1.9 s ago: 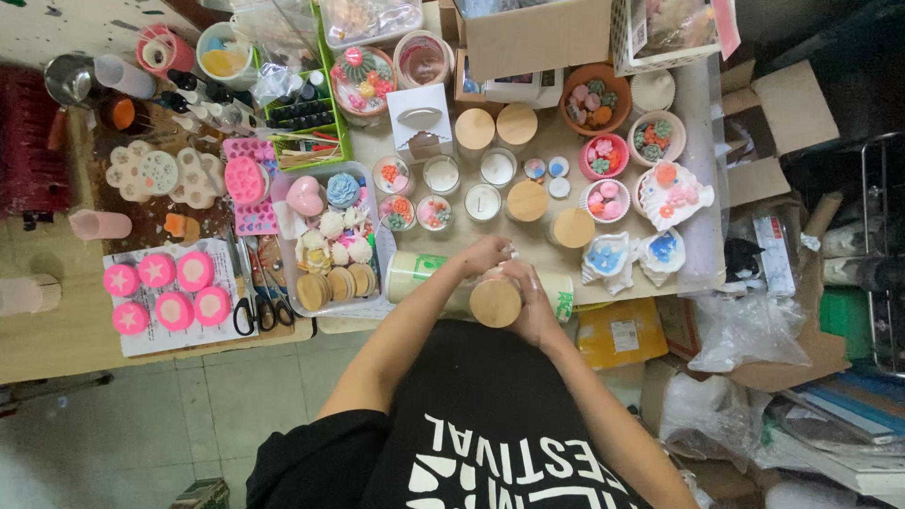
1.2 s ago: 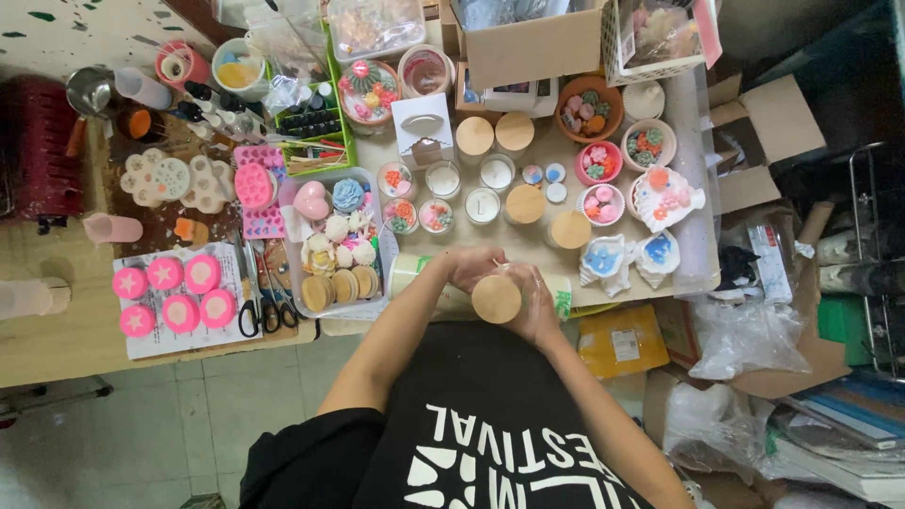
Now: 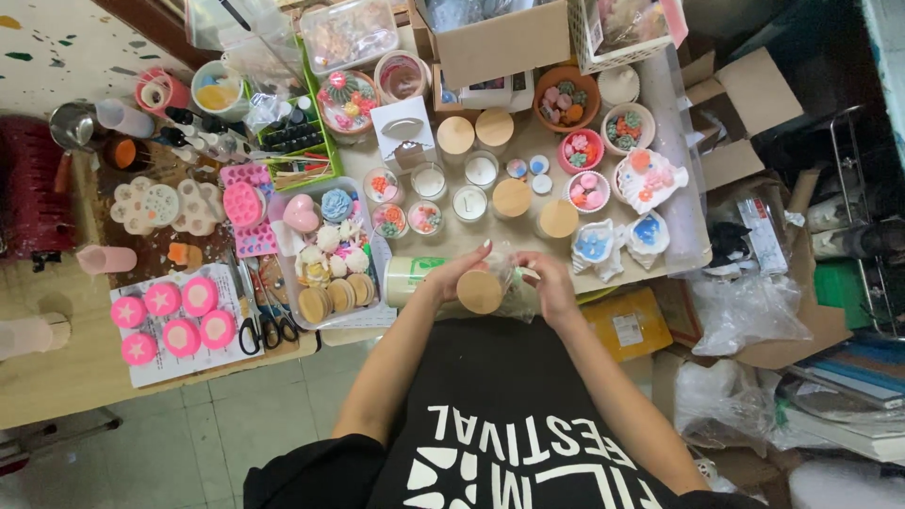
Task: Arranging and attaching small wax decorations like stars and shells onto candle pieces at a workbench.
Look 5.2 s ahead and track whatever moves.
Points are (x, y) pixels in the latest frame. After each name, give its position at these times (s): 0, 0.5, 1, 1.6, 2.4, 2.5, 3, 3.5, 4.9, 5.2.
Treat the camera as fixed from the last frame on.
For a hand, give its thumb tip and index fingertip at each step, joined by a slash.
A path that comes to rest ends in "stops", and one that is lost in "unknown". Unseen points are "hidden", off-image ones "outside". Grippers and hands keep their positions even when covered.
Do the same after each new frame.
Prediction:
glass candle jar with wooden lid: (481, 287) (481, 296) (480, 295) (485, 297) (479, 283) (481, 282) (489, 290) (487, 288) (474, 259) (523, 255)
left hand: (486, 244)/(504, 262) (484, 252)/(500, 272) (485, 263)/(493, 248) (482, 245)/(511, 262) (483, 242)/(503, 257) (476, 239)/(494, 241) (480, 255)/(492, 245) (477, 251)/(489, 253) (455, 236)/(485, 236) (487, 280)/(495, 261)
right hand: (536, 261)/(519, 260) (516, 252)/(518, 255) (504, 263)/(502, 265) (505, 246)/(493, 245) (519, 246)/(518, 264) (512, 256)/(510, 288) (529, 257)/(519, 264) (525, 240)/(516, 245) (472, 279)/(480, 238) (516, 278)/(509, 217)

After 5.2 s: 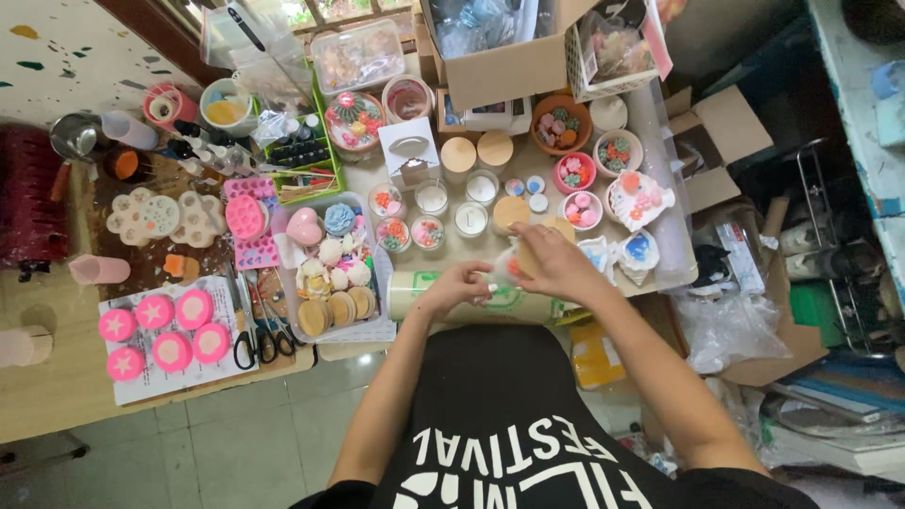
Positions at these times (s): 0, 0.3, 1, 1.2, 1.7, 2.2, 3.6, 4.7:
glass candle jar with wooden lid: (525, 263) (559, 227) (544, 143) (538, 144) (524, 149) stops
roll of plastic wrap: (478, 297) (477, 289) (500, 265) (496, 249) (463, 278) (442, 295) (478, 273) (471, 279)
large black-handled scissors: (245, 328) (245, 328) (245, 328) (245, 328) (245, 328) (220, 346) (569, 272) (489, 273)
left hand: (487, 290)/(494, 273) (486, 285)/(491, 269) (475, 264)/(481, 255) (479, 243)/(484, 232) (465, 223)/(471, 216) (465, 249)/(467, 233) (484, 202)/(486, 208) (475, 182)/(478, 186)
right hand: (519, 285)/(513, 226) (566, 244)/(563, 200) (531, 162)/(538, 124) (525, 163)/(531, 124) (542, 291)/(530, 298) (234, 370)/(241, 360) (592, 298)/(607, 266) (514, 291)/(521, 261)

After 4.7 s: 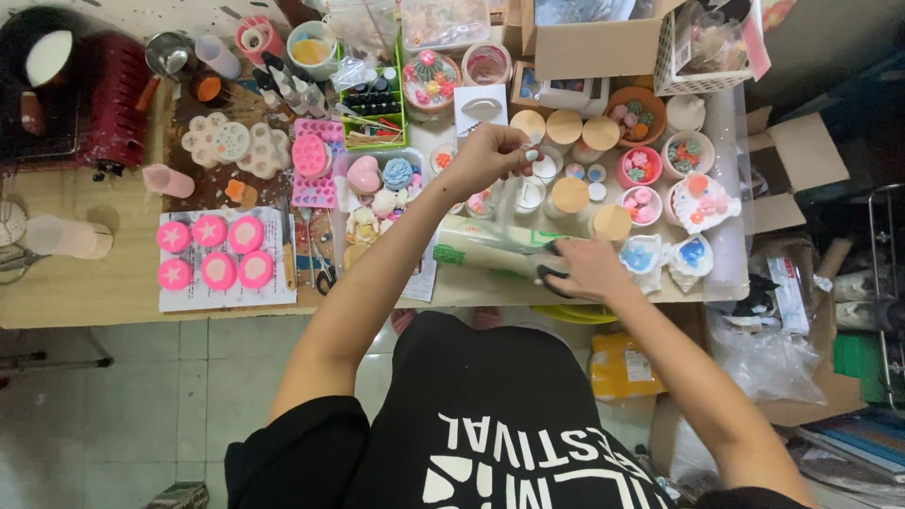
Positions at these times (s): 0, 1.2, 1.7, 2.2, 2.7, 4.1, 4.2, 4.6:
roll of plastic wrap: (512, 252) (490, 271) (530, 277) (488, 291) (487, 286) (517, 280) stops
large black-handled scissors: (526, 254) (360, 255) (364, 243) stops
scrap of clear plastic film: (509, 191) (278, 317) (535, 299) (714, 353) (843, 376) hidden hidden hidden
left hand: (536, 154)/(536, 161) (218, 313)/(227, 321) (488, 316)/(488, 278) (451, 308)/(455, 271) (449, 299)/(456, 262) (453, 259)/(446, 230) (455, 257)/(458, 239) (467, 250)/(472, 247)
right hand: (547, 277)/(559, 249) (324, 287)/(329, 263) (555, 269)/(547, 282) (707, 347)/(702, 350) (870, 353)/(851, 360) (536, 270)/(537, 265) (541, 271)/(539, 266) (545, 272)/(541, 266)

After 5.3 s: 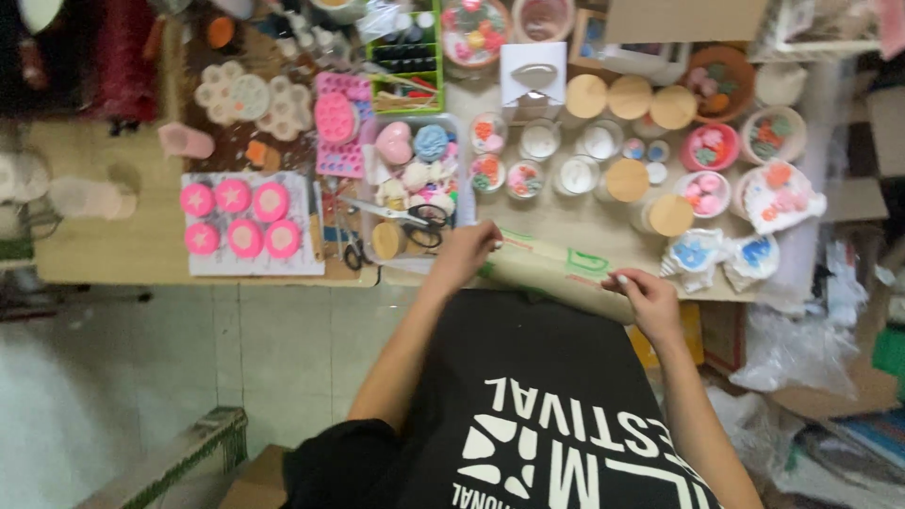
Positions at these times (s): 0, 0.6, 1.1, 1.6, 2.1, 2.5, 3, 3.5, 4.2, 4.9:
roll of plastic wrap: (557, 276) (538, 268) (520, 277) (515, 269) (522, 273) (543, 277) (564, 267) (552, 277) stops
white wax shell: hidden (413, 210) (393, 182) (392, 184) (416, 177) (447, 229) (509, 327) (568, 244) (603, 172) (592, 186)
left hand: (495, 244)/(495, 239) (474, 300)/(476, 298) (469, 325)/(468, 322) (465, 324)/(466, 322) (466, 311)/(469, 308) (477, 307)/(481, 304) (496, 294)/(498, 288) (495, 298)/(500, 292) (485, 295)/(491, 289) (485, 291)/(489, 284)
right hand: (623, 280)/(614, 276) (606, 271)/(605, 268) (411, 191)/(404, 166) (405, 192)/(405, 166) (436, 171)/(430, 168) (490, 238)/(475, 194) (572, 331)/(529, 282) (591, 250)/(599, 206) (599, 186)/(628, 158) (604, 210)/(617, 177)

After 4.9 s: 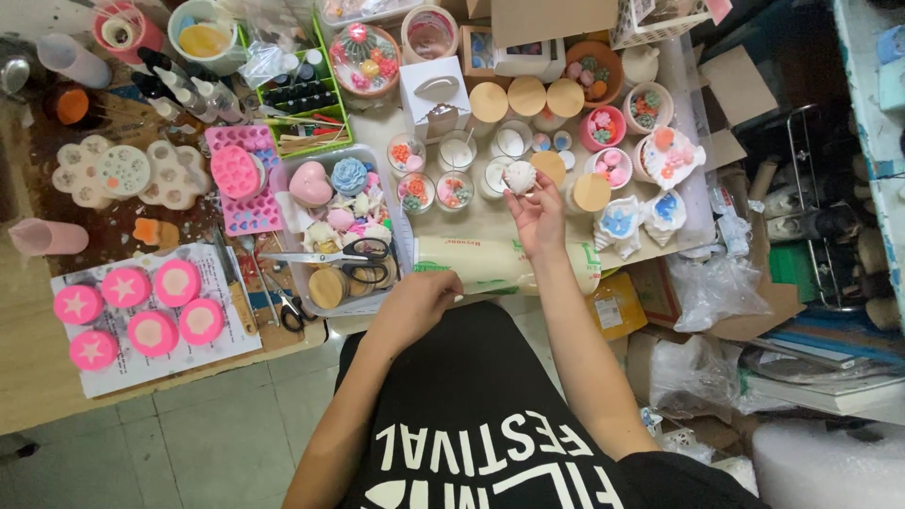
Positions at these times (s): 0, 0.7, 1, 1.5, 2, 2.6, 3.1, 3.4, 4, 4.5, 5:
roll of plastic wrap: (506, 266) (489, 261) (490, 261) (485, 257) (483, 258) (487, 258) (486, 258) (488, 257) (468, 275) (473, 268) (487, 259)
white wax shell: (519, 177) (494, 209) (505, 205) (481, 207) (469, 211) (473, 216) (459, 218) (407, 220) hidden hidden hidden
pink wax shell: (341, 219) (341, 219) (341, 219) (341, 219) (341, 219) (341, 219) (341, 219) (341, 219) (341, 223) (341, 226) (439, 233)
left hand: (452, 297)/(454, 289) (447, 306)/(449, 300) (450, 305)/(452, 302) (453, 310)/(456, 306) (455, 311)/(456, 308) (447, 311)/(449, 307) (433, 257)/(441, 253) (464, 311)/(463, 307) (453, 331)/(456, 328) (454, 327)/(455, 325) (443, 286)/(448, 283)
right hand: (532, 197)/(533, 166) (497, 220)/(500, 204) (507, 218)/(510, 203) (487, 220)/(487, 203) (474, 223)/(474, 205) (480, 222)/(474, 207) (469, 219)/(462, 211) (421, 228)/(409, 213) (348, 227)/(336, 220) (347, 230)/(334, 217) (446, 224)/(431, 220)

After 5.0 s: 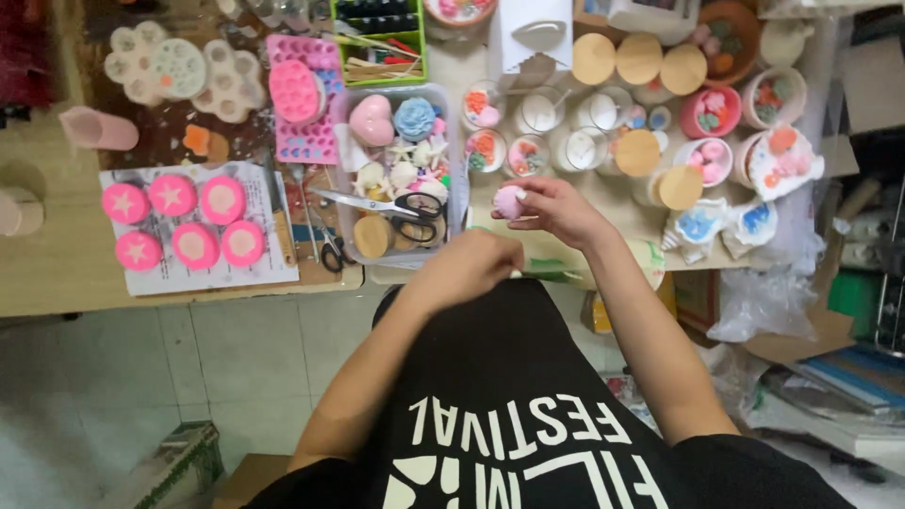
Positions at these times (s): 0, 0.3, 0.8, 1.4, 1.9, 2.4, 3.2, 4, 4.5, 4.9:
large black-handled scissors: (390, 208) (390, 208) (390, 208) (390, 208) (390, 208) (390, 208) (390, 208) (499, 213) (618, 319) (601, 302)
pink wax shell: (509, 202) (517, 216) (529, 237) (537, 237) (544, 240) (542, 239) (540, 239) (559, 232) (570, 228) (568, 224)
left hand: (508, 271)/(514, 268) (515, 239)/(524, 237) (532, 191)/(536, 186) (533, 194)/(538, 190) (530, 206)/(528, 202) (523, 210)/(528, 194) (538, 245)/(540, 228) (521, 233)/(528, 223) (546, 216)/(553, 215) (543, 214)/(552, 211)
right hand: (522, 195)/(504, 186) (536, 216)/(514, 207) (548, 211)/(516, 217) (565, 213)/(522, 216) (550, 257)/(541, 190) (544, 244)/(528, 221) (569, 216)/(573, 201) (515, 254)/(528, 235) (637, 334)/(609, 363) (613, 311)/(586, 338)

